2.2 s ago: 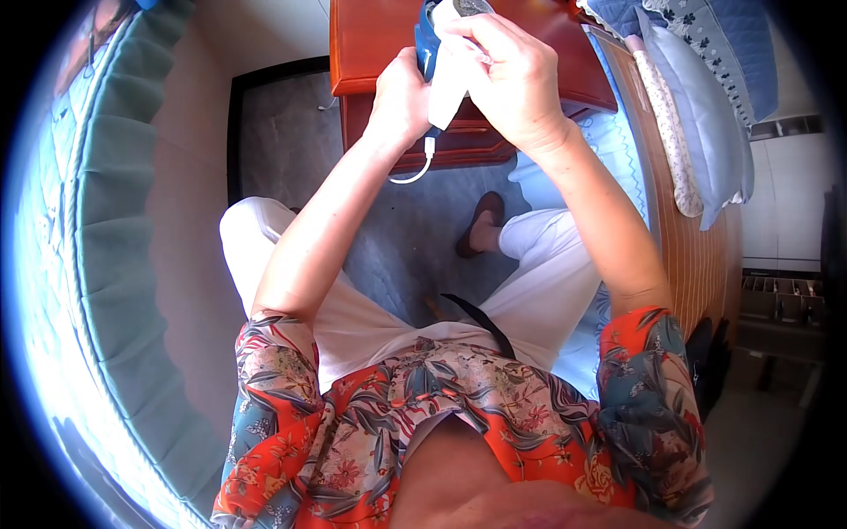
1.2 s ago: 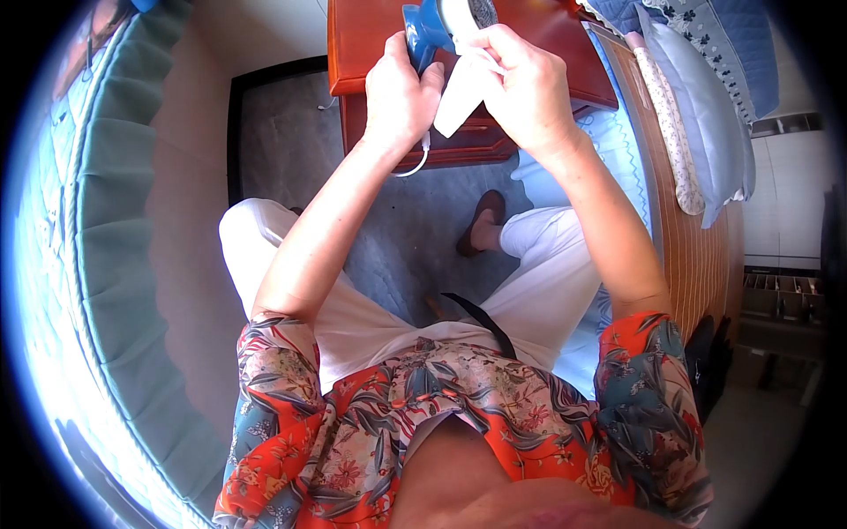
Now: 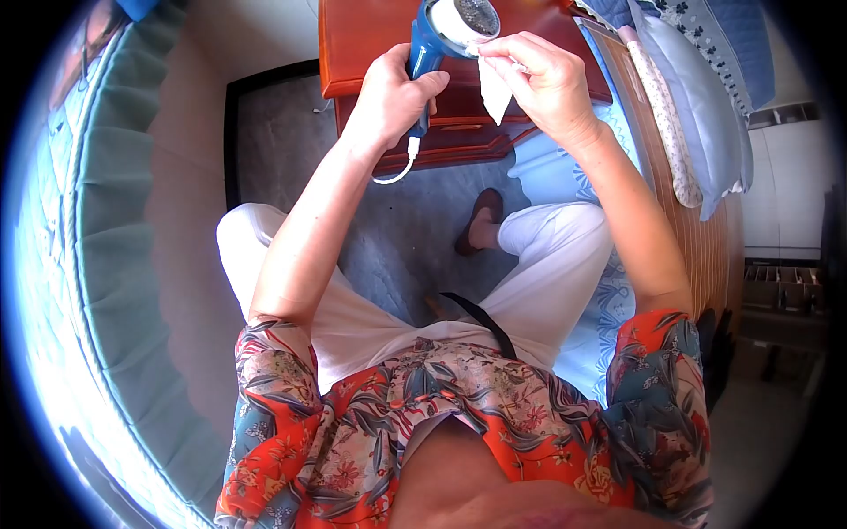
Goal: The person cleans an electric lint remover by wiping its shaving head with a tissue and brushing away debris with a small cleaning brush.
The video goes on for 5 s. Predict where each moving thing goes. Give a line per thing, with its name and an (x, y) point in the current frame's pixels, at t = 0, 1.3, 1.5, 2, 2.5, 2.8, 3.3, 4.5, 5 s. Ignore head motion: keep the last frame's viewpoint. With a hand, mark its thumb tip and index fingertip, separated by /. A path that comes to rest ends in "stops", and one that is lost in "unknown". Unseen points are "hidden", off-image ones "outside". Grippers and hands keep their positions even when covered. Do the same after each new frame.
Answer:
blue electric lint remover: (441, 42) (448, 61) (428, 45) (426, 44) (416, 41) (428, 41) (438, 48) (462, 69) (448, 47)
white tissue: (495, 86) (531, 52) (524, 73) (482, 99) (469, 79) (488, 80) (548, 73) (551, 37) (521, 92)
small white cleaning brush: (519, 69) (586, 50) (580, 64) (531, 87) hidden hidden hidden hidden hidden
left hand: (447, 73)/(437, 69) (456, 85)/(460, 83) (446, 71)/(454, 58) (458, 70)/(459, 67) (452, 61)/(438, 58) (462, 74)/(457, 65) (468, 78)/(463, 62) (459, 95)/(462, 47) (457, 76)/(449, 56)
right hand: (492, 59)/(486, 49) (549, 22)/(541, 18) (550, 43)/(542, 33) (494, 90)/(481, 80) (443, 105)/(465, 71) (485, 67)/(479, 64) (510, 31)/(515, 40) (540, 24)/(544, 22) (502, 54)/(504, 56)

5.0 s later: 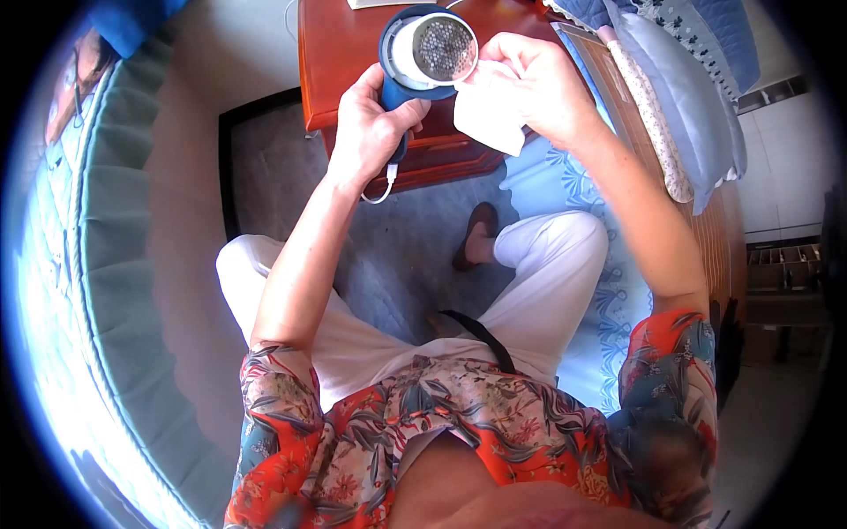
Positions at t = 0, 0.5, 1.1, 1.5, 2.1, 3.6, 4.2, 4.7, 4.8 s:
blue electric lint remover: (417, 73) (393, 68) (384, 70) (396, 75) (395, 75) (407, 86) (409, 86) (419, 87) (418, 87)
white tissue: (490, 111) (464, 132) (460, 122) (466, 111) (471, 105) (444, 130) (499, 99) (499, 75) (493, 78)
small white cleaning brush: hidden hidden (523, 159) (543, 116) (544, 118) (511, 123) (556, 73) (534, 34) (527, 36)
left hand: (427, 101)/(419, 81) (421, 84)/(413, 85) (417, 105)/(406, 87) (424, 113)/(412, 88) (431, 112)/(412, 93) (445, 116)/(433, 99) (444, 108)/(434, 100) (449, 115)/(438, 105) (449, 114)/(436, 104)
right hand: (467, 76)/(471, 77) (455, 105)/(448, 96) (468, 117)/(459, 107) (512, 59)/(500, 84) (592, 80)/(551, 105) (501, 113)/(480, 79) (517, 87)/(509, 90) (514, 54)/(509, 52) (507, 59)/(504, 60)

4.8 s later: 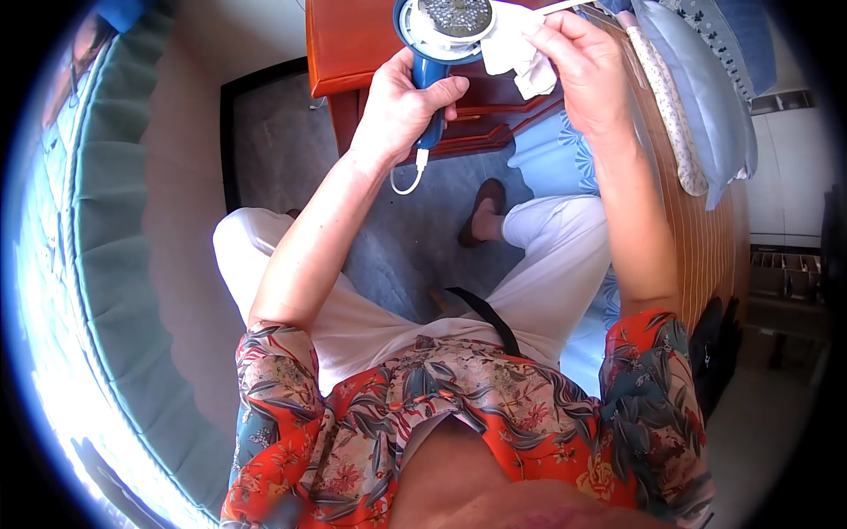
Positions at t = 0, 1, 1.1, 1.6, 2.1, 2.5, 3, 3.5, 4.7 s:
blue electric lint remover: (435, 53) (442, 55) (442, 56) (435, 51) (429, 43) (419, 43) (420, 42) (409, 36) (415, 46)
white tissue: (517, 48) (510, 74) (512, 73) (505, 62) (480, 80) (438, 75) (448, 69) (455, 62) (496, 44)
small white cleaning brush: (556, 8) (585, 33) (583, 38) (569, 58) (552, 86) (498, 93) (512, 92) (513, 77) (528, 56)
left hand: (468, 83)/(454, 72) (463, 85)/(451, 73) (460, 85)/(448, 73) (452, 79)/(440, 71) (442, 79)/(420, 51) (437, 74)/(411, 54) (432, 72)/(414, 54) (419, 65)/(405, 57) (434, 70)/(422, 70)
right hand: (534, 29)/(530, 30) (564, 23)/(557, 29) (561, 29)/(555, 36) (550, 50)/(540, 54) (536, 75)/(518, 73) (478, 82)/(474, 72) (489, 77)/(487, 73) (493, 68)/(499, 68) (500, 56)/(505, 44)

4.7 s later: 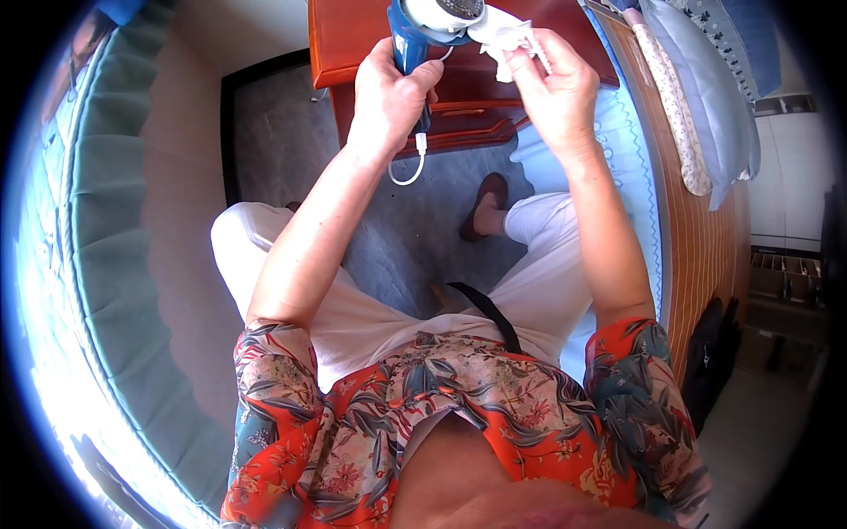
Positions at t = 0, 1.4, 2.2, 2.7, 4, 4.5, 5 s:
blue electric lint remover: (421, 37) (444, 47) (448, 47) (450, 46) (463, 51) (467, 56) (470, 58)
white tissue: (504, 37) (547, 26) (546, 19) (524, 60) (496, 104) stops
small white cleaning brush: (537, 50) (604, 38) (604, 35) (570, 72) (601, 13) (584, 21) (569, 39)
left hand: (440, 62)/(427, 61) (464, 73)/(464, 69) (468, 74)/(468, 75) (468, 71)/(469, 65) (483, 88)/(477, 73) stops
right hand: (508, 49)/(514, 37) (563, 39)/(561, 20) (558, 30)/(554, 14) (551, 65)/(532, 52) outside/(592, 10) outside/(563, 24) (572, 12)/(554, 37)

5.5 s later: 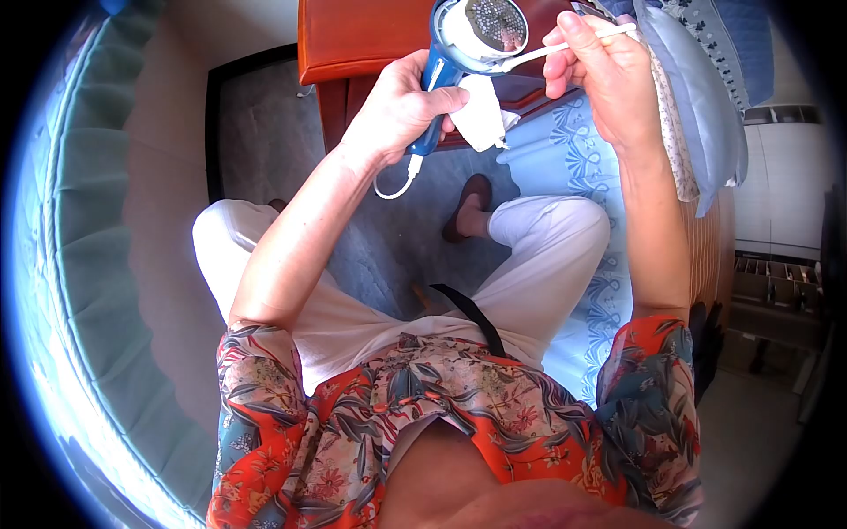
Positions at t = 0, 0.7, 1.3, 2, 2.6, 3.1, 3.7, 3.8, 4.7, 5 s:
blue electric lint remover: (463, 60) (466, 59) (467, 62) (467, 63) (461, 59) (443, 50) (452, 55) (458, 57) (490, 83) (493, 89)
white tissue: (482, 112) (483, 113) (485, 116) (484, 115) (482, 113) (474, 96) (479, 110) (481, 114) (491, 146) (491, 150)
small white cleaning brush: (564, 46) (576, 64) (579, 61) (580, 64) (556, 68) (534, 72) (531, 82) (545, 84) (623, 40) (602, 38)
left hand: (474, 96)/(467, 76) (475, 92)/(469, 74) (477, 95)/(469, 76) (474, 95)/(468, 77) (468, 96)/(463, 79) (461, 79)/(452, 72) (462, 87)/(453, 74) (465, 90)/(455, 77) (480, 117)/(479, 85) (483, 121)/(480, 86)
right hand: (567, 20)/(547, 41) (584, 38)/(557, 57) (590, 32)/(563, 53) (594, 38)/(567, 53) (579, 44)/(546, 58) (553, 57)/(515, 57) (535, 65)/(503, 68) (551, 67)/(523, 73) (629, 18)/(611, 29) (582, 13)/(574, 36)

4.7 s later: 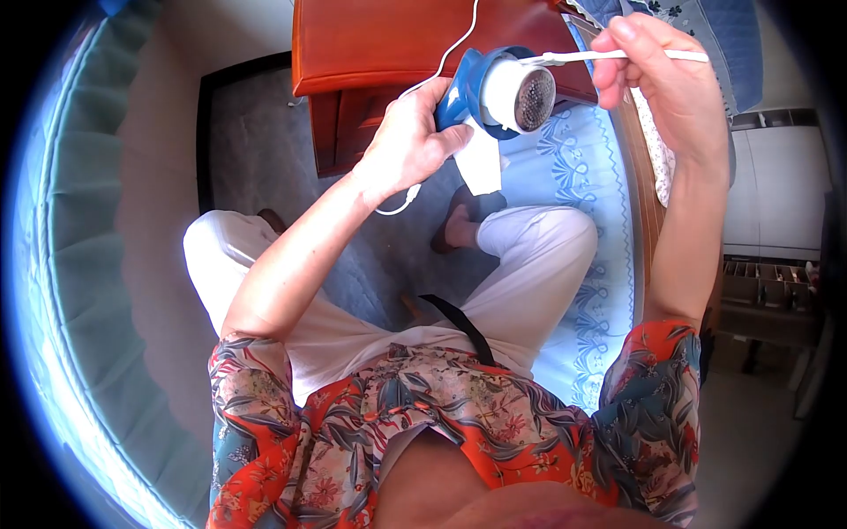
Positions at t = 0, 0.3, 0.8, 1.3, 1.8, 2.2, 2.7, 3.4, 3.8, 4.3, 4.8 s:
small white cleaning brush: (611, 56) (590, 55) (580, 54) (575, 51) (590, 63) (558, 62) (541, 65) (544, 61) (542, 56) (531, 55) (507, 55)
left hand: (468, 132)/(468, 99) (471, 136)/(469, 100) (468, 135)/(465, 107) (469, 140)/(467, 114) (472, 146)/(474, 118) (469, 144)/(466, 126) (460, 140)/(455, 127) (461, 139)/(456, 124) (464, 141)/(461, 128) (471, 141)/(468, 123) (481, 145)/(476, 127)
right hand: (617, 34)/(600, 45) (571, 30)/(563, 53) (555, 37)/(552, 64) (551, 43)/(550, 64) (542, 66)/(540, 82) (533, 64)/(537, 75) (516, 63)/(528, 76) (515, 65)/(518, 77) (522, 54)/(530, 66) (546, 31)/(547, 51) (527, 32)/(524, 50)

